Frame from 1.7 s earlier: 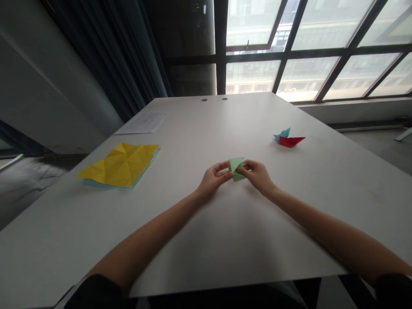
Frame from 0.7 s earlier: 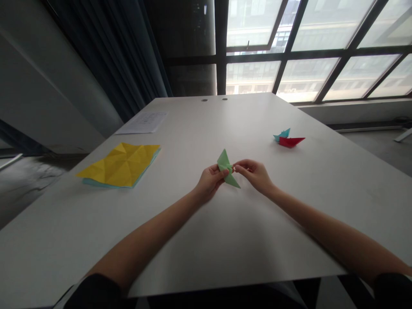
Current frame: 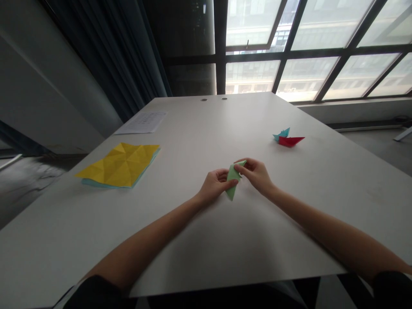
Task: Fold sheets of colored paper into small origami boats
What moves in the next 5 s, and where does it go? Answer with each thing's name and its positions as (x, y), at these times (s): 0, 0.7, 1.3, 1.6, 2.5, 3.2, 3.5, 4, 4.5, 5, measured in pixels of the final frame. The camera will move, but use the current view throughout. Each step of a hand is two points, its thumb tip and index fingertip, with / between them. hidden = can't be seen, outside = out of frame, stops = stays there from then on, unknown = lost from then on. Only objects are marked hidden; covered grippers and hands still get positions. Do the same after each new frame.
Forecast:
green origami paper boat: (234, 178) (233, 169) (234, 171) (234, 172) (228, 174) (232, 171) (234, 172) (233, 174) (233, 177) (232, 178)
left hand: (238, 183)/(237, 174) (233, 176)/(232, 166) (231, 175)/(231, 163) (230, 176)/(232, 171) (231, 178)/(233, 173) (231, 175)/(232, 171) (229, 175)/(231, 172) (230, 176)/(230, 174) (231, 176)/(229, 177) (231, 173)/(227, 179)
right hand: (236, 165)/(234, 165) (241, 164)/(240, 163) (241, 172)/(239, 167) (240, 174)/(236, 170) (234, 177)/(232, 175) (236, 174)/(234, 167) (237, 175)/(237, 171) (238, 175)/(237, 173) (237, 173)/(235, 174) (240, 168)/(234, 168)

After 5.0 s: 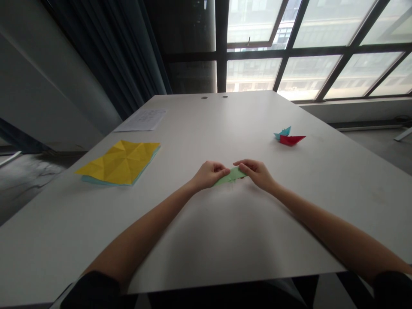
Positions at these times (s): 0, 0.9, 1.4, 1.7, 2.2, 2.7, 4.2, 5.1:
green origami paper boat: (233, 175) (233, 171) (232, 168) (231, 167) (231, 168) (231, 175) (228, 178) (233, 177)
left hand: (232, 171)/(228, 176) (228, 176)/(228, 175) (225, 174)/(224, 171) (221, 171)/(222, 167) (223, 168)/(225, 165) (222, 175)/(227, 173) (225, 181)/(226, 177) (215, 180)/(224, 165)
right hand: (241, 166)/(235, 166) (240, 174)/(240, 168) (240, 172)/(240, 157) (240, 171)/(240, 158) (242, 173)/(239, 168) (239, 174)/(235, 171) (236, 180)/(233, 180) (254, 161)/(246, 160)

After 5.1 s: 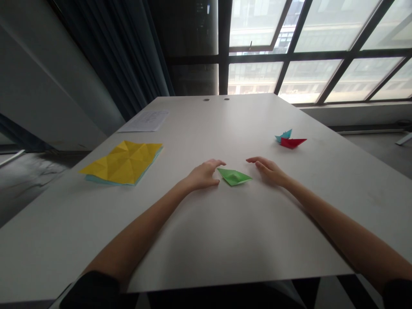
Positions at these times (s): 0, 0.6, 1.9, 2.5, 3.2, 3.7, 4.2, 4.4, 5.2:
green origami paper boat: (234, 178) (234, 178) (286, 153) (294, 152) (302, 151) stops
yellow paper sheet: (126, 161) (126, 161) (126, 161) (126, 161) (126, 161) (118, 158) (119, 159) (118, 159) (208, 164)
right hand: (256, 163)/(247, 161) (250, 176)/(246, 162) (291, 152)/(291, 151) (300, 150)/(300, 147) (251, 176)/(245, 160) unknown

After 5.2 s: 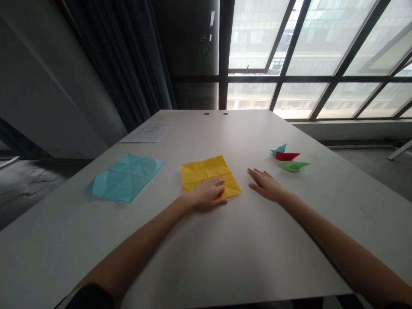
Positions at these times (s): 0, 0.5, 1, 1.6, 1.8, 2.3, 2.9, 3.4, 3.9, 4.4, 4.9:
yellow paper sheet: (209, 178) (225, 184) (227, 185) (228, 184) (229, 184) (234, 183) (237, 185) (230, 184) (233, 187) (232, 192) (234, 192)
left hand: (227, 200)/(221, 196) (228, 197)/(231, 186) unknown
right hand: (251, 185)/(247, 170) (248, 193)/(241, 184) (251, 191)/(244, 181) (248, 188)/(245, 184) (250, 185)/(248, 186) (257, 178)/(253, 178) (263, 173)/(261, 173) (253, 183)/(257, 162) (252, 182)/(249, 182) (243, 200)/(237, 185) (246, 210)/(238, 186)

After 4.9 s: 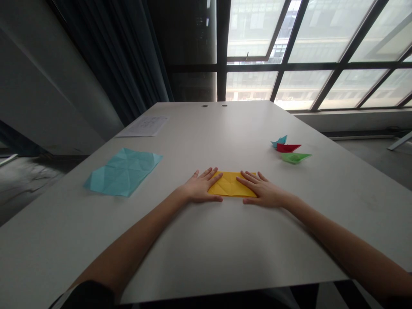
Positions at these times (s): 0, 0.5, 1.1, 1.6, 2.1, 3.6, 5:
left hand: (221, 199)/(223, 173) (224, 199)/(224, 186) (218, 170)/(219, 164) (216, 169)/(217, 163) (216, 170)/(217, 163) (214, 172)/(218, 170) (207, 172)/(211, 172)
right hand: (245, 202)/(237, 177) (249, 187)/(243, 184) (258, 169)/(253, 165) (258, 169)/(253, 165) (258, 169)/(253, 165) (253, 174)/(248, 172) (222, 215)/(212, 196)

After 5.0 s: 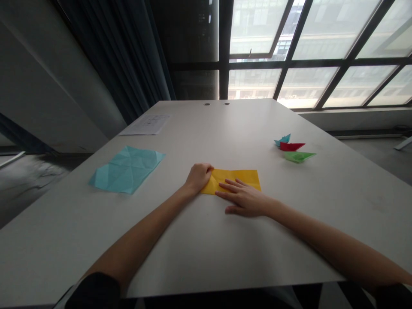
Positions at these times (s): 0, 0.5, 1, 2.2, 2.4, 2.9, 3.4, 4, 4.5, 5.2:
yellow paper sheet: (232, 179) (231, 176) (231, 176) (232, 178) (232, 179) (221, 164) (233, 172) (233, 175) (239, 192) (237, 184)
left hand: (210, 169)/(215, 170) (213, 173)/(213, 175) (214, 187)/(215, 174) (216, 190)/(216, 174) (216, 190)/(216, 174) (217, 183)/(216, 174) (225, 194)/(229, 186) (223, 174)/(223, 175) (219, 178)/(223, 178) (228, 189)/(231, 178)
right hand: (226, 213)/(216, 194) (227, 206)/(217, 189) (227, 208)/(216, 190) (273, 196)/(262, 192) (265, 179)/(262, 184) (246, 174)/(247, 169) (241, 175)/(239, 174) (244, 176)/(240, 179) (249, 178)/(243, 177) (246, 180)/(240, 172)

